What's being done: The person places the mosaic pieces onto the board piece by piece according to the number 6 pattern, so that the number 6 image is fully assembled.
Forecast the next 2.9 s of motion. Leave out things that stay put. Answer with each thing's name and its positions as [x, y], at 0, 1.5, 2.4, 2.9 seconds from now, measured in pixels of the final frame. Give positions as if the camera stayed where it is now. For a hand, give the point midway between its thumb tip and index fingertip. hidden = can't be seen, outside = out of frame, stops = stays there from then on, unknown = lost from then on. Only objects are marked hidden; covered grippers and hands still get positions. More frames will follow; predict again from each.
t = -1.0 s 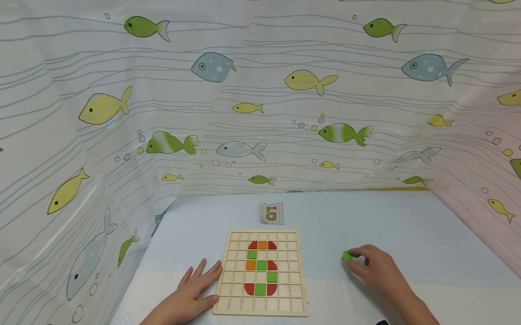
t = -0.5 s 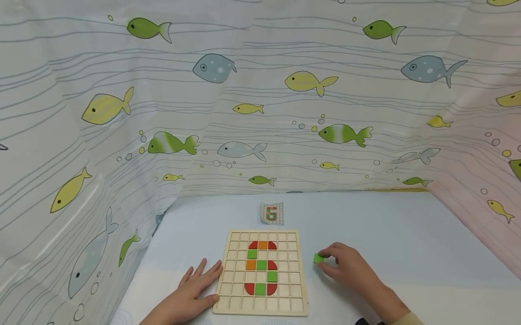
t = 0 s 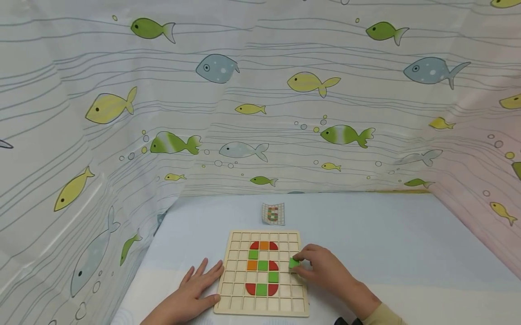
green square mosaic tile: [294, 264] [249, 275] stops
right hand: [286, 268] [241, 283] [252, 273] [310, 241]

